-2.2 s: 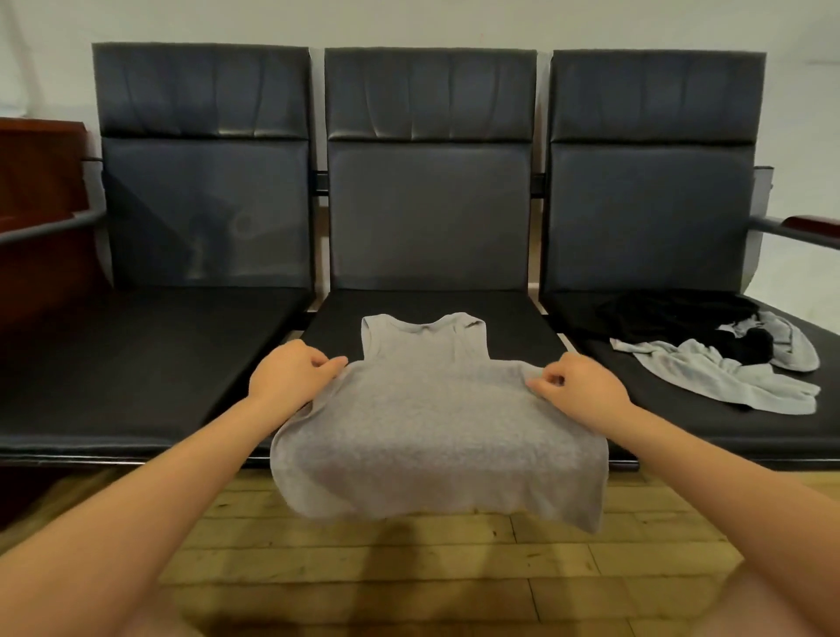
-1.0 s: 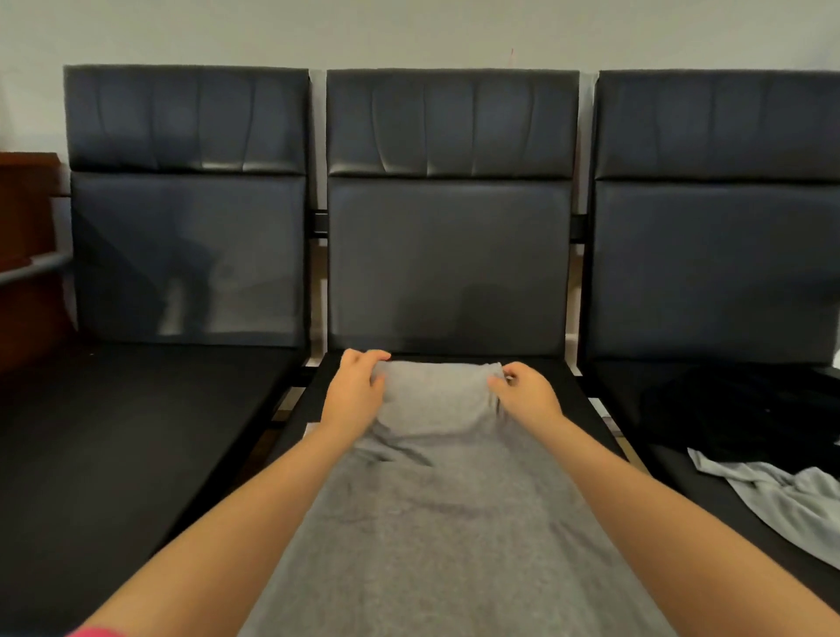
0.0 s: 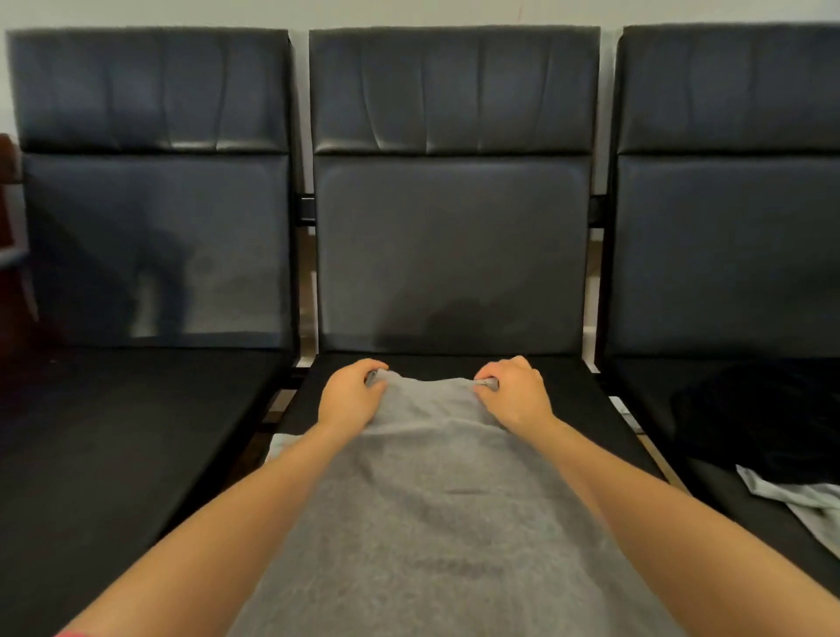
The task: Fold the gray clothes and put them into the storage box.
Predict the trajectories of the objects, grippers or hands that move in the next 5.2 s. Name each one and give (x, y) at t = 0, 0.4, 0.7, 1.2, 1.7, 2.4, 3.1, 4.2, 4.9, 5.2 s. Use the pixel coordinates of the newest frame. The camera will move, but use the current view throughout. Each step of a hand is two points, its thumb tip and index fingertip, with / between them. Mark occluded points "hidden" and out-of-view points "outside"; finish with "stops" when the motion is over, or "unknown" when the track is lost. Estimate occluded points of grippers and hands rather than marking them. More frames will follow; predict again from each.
gray tank top: (440, 519) (448, 605) (450, 593) (457, 584) (444, 536) (451, 598) (450, 569) (457, 566) (439, 568) (457, 536)
left hand: (382, 378)/(382, 364) (380, 479)/(381, 480) (383, 429)/(382, 410) (366, 418)/(371, 413) (344, 294)/(355, 285) (369, 428)/(366, 396) (361, 407)/(369, 402) (396, 521)/(412, 503) outside (400, 605)/(400, 562)
right hand: (479, 382)/(475, 384) (487, 497)/(491, 488) (495, 426)/(493, 405) (514, 436)/(523, 437) (530, 318)/(524, 312) (503, 410)/(512, 397) (513, 410)/(509, 413) (511, 495)/(501, 490) outside (614, 596)/(603, 611)

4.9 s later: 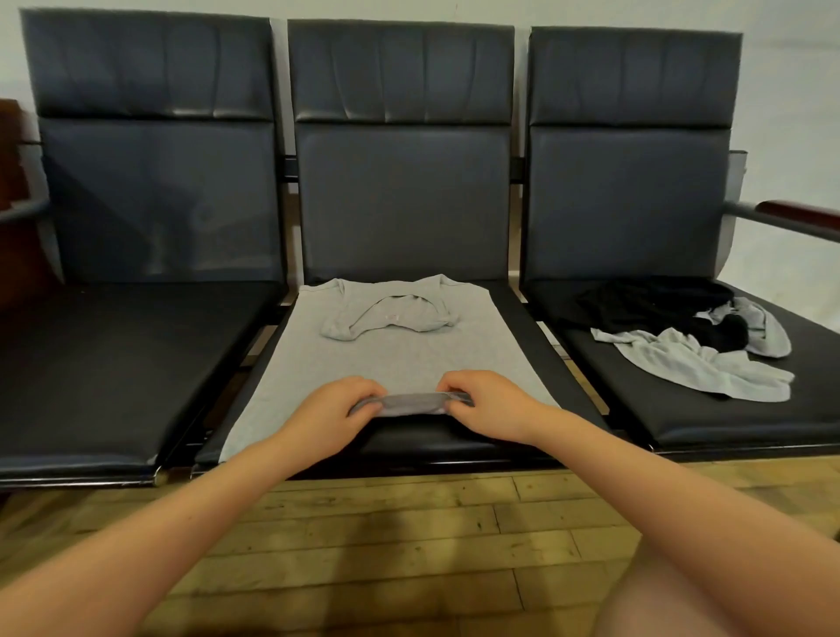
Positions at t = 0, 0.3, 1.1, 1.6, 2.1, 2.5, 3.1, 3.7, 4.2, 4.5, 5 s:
gray tank top: (394, 357) (404, 346) (412, 394) (398, 369) (403, 358) (401, 356) (407, 382) (381, 387) (370, 389) (364, 393) (374, 388)
left hand: (380, 401)/(390, 401) (372, 369)/(371, 360) (309, 388)/(319, 378) (280, 308)/(290, 308) (300, 303)/(301, 284) (397, 375)/(402, 355) (359, 371)/(368, 362) (326, 368)/(335, 362) (339, 363)/(348, 361) (338, 344)/(347, 340) (356, 340)/(358, 319)
right hand: (445, 402)/(437, 404) (492, 371)/(487, 380) (532, 350)/(521, 355) (509, 305)/(504, 306) (486, 300)/(503, 286) (482, 341)/(498, 323) (497, 361)/(505, 339) (447, 308)/(436, 288) (406, 367)/(407, 349) (372, 370)/(370, 386) (412, 355)/(436, 329)

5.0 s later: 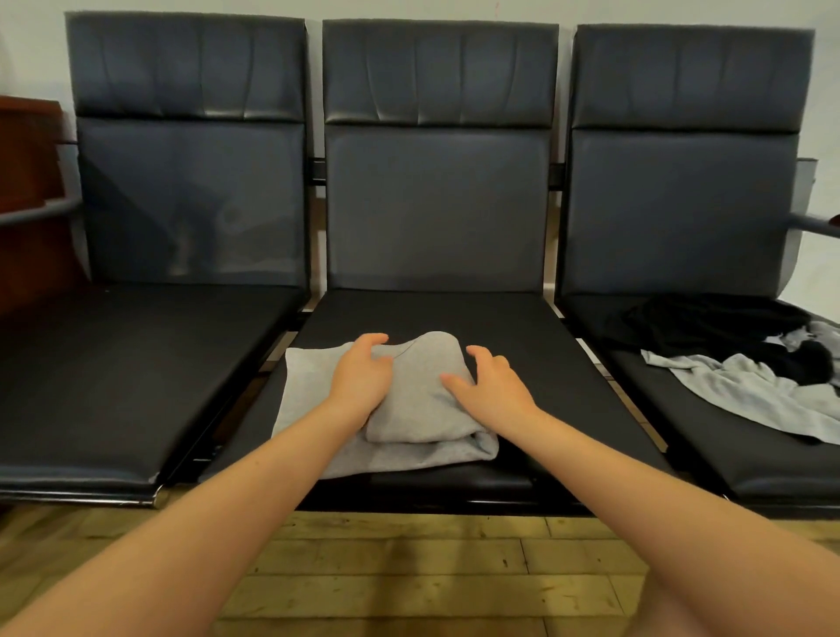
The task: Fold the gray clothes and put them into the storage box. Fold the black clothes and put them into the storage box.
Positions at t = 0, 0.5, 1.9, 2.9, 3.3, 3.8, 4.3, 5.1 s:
gray tank top: (398, 407) (403, 410) (404, 428) (397, 356) outside outside outside hidden
left hand: (381, 353)/(383, 330) (396, 383)/(396, 358) (363, 358)/(349, 320) (340, 319)/(324, 285) outside unknown
right hand: (442, 373)/(468, 344) (449, 380)/(458, 358) (416, 411)/(406, 364) (443, 328)/(454, 323) (6, 351)/outside outside outside outside

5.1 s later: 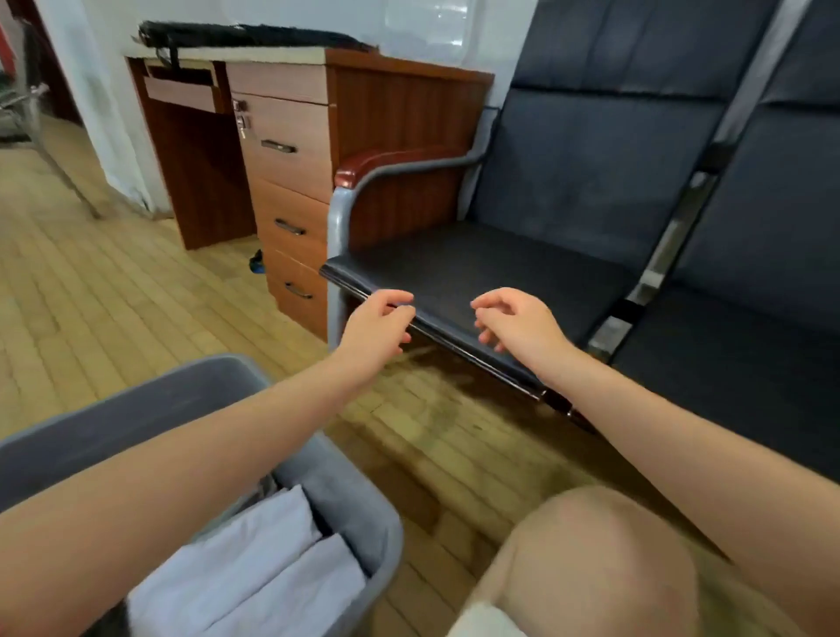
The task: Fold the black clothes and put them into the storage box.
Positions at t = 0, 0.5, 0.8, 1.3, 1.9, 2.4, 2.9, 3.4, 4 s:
left hand: (406, 306)/(413, 292) outside outside outside outside outside (804, 310)/(819, 316) outside outside
right hand: (483, 313)/(470, 310) outside outside outside outside outside outside outside outside

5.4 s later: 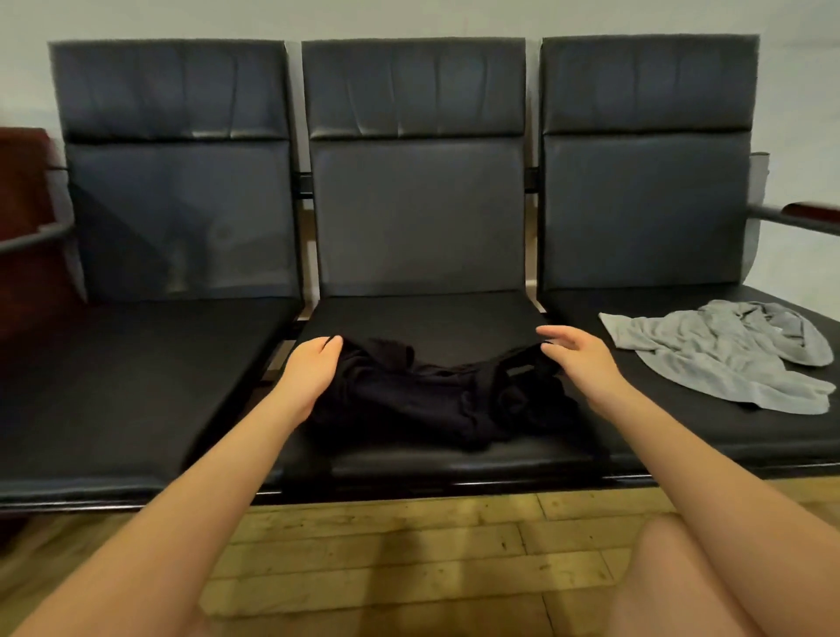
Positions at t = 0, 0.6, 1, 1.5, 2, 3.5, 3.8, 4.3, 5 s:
black tank top: (440, 398) (429, 408) (392, 389) (396, 404) (396, 405) (411, 411) (408, 415) (409, 419) (408, 399)
left hand: (337, 336)/(350, 352) (437, 379)/(436, 357) (359, 320)/(364, 311) (386, 403)/(382, 400) (403, 324)/(412, 325) (399, 378)/(410, 364) (404, 388)/(408, 372) (408, 395)/(420, 382) (359, 329)/(373, 322)
right hand: (544, 347)/(535, 330) (460, 383)/(465, 357) (486, 336)/(479, 334) (505, 411)/(521, 426) (470, 360)/(470, 354) (507, 373)/(499, 366) (495, 407)/(478, 405) (481, 436)/(484, 409) (506, 392)/(504, 391)

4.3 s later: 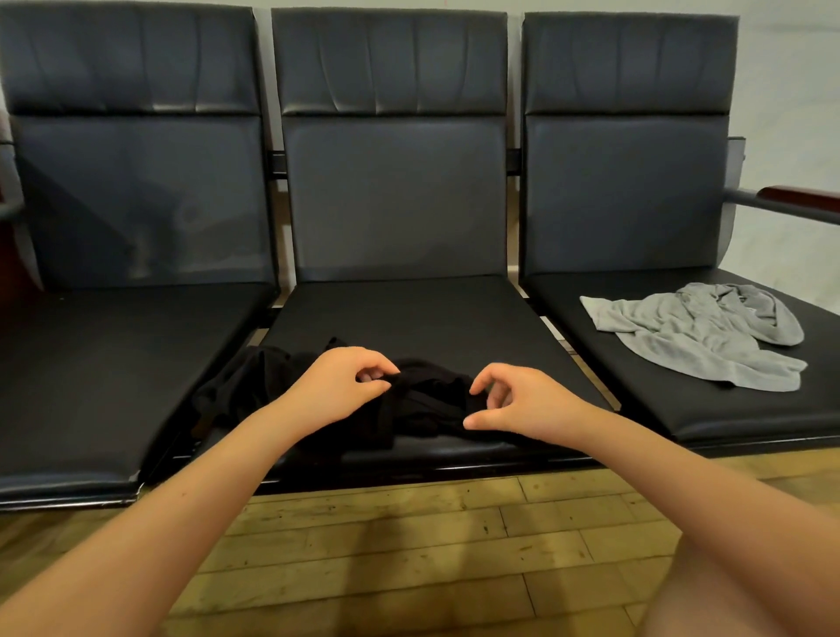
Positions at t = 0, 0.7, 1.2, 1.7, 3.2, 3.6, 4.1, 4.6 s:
black tank top: (387, 405) (387, 383) (378, 388) (371, 315) (418, 355) (413, 355) (420, 361) (423, 363)
left hand: (386, 380)/(399, 366) (333, 311)/(348, 304) (341, 340)/(347, 325) (297, 156)/(307, 141) (321, 226)/(321, 221) (351, 238)/(333, 223) (348, 329)/(332, 324) (327, 327)/(332, 316)
right hand: (462, 419)/(465, 393) (487, 374)/(486, 374) (483, 388)/(470, 374) (512, 171)/(499, 164) (482, 209)/(485, 214) (446, 226)/(465, 219) (483, 320)/(496, 328) (507, 331)/(510, 327)

